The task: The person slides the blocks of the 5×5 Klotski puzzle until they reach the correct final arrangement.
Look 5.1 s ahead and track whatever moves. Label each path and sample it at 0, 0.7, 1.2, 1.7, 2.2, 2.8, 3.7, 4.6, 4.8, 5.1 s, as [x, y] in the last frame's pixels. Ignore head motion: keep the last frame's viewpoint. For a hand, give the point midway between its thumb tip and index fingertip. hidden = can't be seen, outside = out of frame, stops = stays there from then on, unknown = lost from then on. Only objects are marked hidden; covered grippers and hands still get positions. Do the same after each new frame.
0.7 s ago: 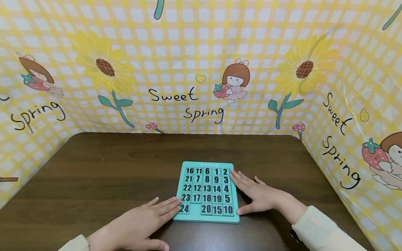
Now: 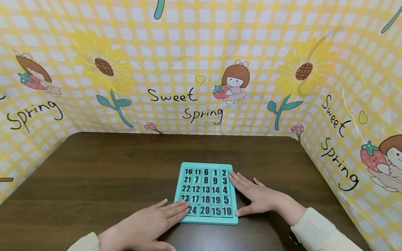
teal tile 23: [185, 199] [185, 199] [184, 202] [184, 209] stops
teal tile 22: [186, 188] [186, 188] [186, 188] [186, 188] [186, 188] [186, 189] [185, 199] stops
teal tile 21: [187, 180] [187, 180] [187, 180] [187, 180] [187, 180] [187, 180] [187, 180] [187, 181] [187, 183] [186, 189]
left hand: [178, 226] [177, 213] [175, 217] [174, 225] [175, 214] [178, 206] [176, 216] [179, 201] unknown

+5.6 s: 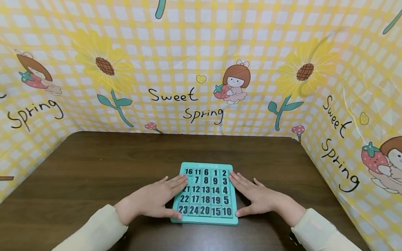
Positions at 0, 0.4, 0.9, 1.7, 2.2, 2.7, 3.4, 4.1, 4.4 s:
teal tile 11: [198, 172] [198, 172] [198, 172] [198, 172] hidden hidden [189, 171] stops

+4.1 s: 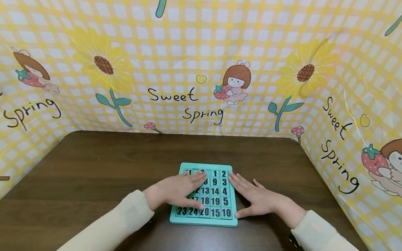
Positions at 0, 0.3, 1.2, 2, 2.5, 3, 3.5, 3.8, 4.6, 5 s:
teal tile 1: [215, 174] [215, 174] [215, 174] [209, 173] stops
teal tile 2: [224, 174] [224, 174] [224, 174] [224, 174] [224, 174] [224, 174] [222, 174] [217, 174] stops

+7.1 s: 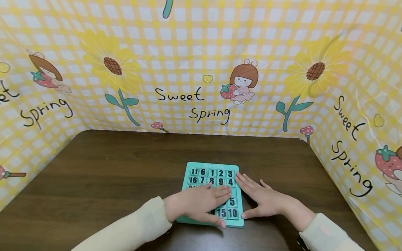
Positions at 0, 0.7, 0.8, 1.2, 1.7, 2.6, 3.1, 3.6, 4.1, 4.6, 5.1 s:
teal tile 5: [232, 202] [231, 199] [230, 196] [231, 192] stops
teal tile 10: [233, 213] [233, 213] [233, 213] [233, 213] [232, 213] [232, 202] stops
teal tile 15: [222, 213] [222, 213] [222, 213] [222, 213] [222, 213] [222, 213] [222, 213] [222, 213] [233, 213] stops
left hand: [222, 207] [221, 218] [221, 216] [221, 209] [222, 229] [224, 222] [213, 223] [209, 228] [220, 228] [206, 223] [196, 228]

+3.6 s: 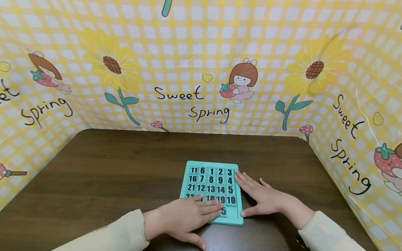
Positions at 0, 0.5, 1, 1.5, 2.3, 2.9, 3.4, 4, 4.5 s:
teal tile 24: hidden hidden hidden hidden hidden [198, 210] [209, 209] stops
teal tile 15: [222, 211] [232, 212] stops
teal tile 20: hidden hidden hidden [210, 210] [221, 210] stops
left hand: [208, 226] [219, 226] [206, 221] [196, 226] [204, 225] [186, 224] [195, 227] [179, 216] [174, 222]

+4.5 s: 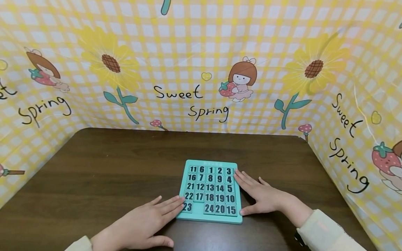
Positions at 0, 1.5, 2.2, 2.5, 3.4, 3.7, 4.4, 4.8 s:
teal tile 23: [187, 207] [198, 207] stops
teal tile 22: [189, 197] [189, 196] [188, 205] stops
teal tile 21: [190, 186] [190, 186] [190, 186] [190, 186] [190, 187] [189, 190] [189, 196] [189, 196]
left hand: [174, 221] [181, 206] [178, 217] [177, 214] [182, 203] [181, 208] [180, 207] [183, 196]

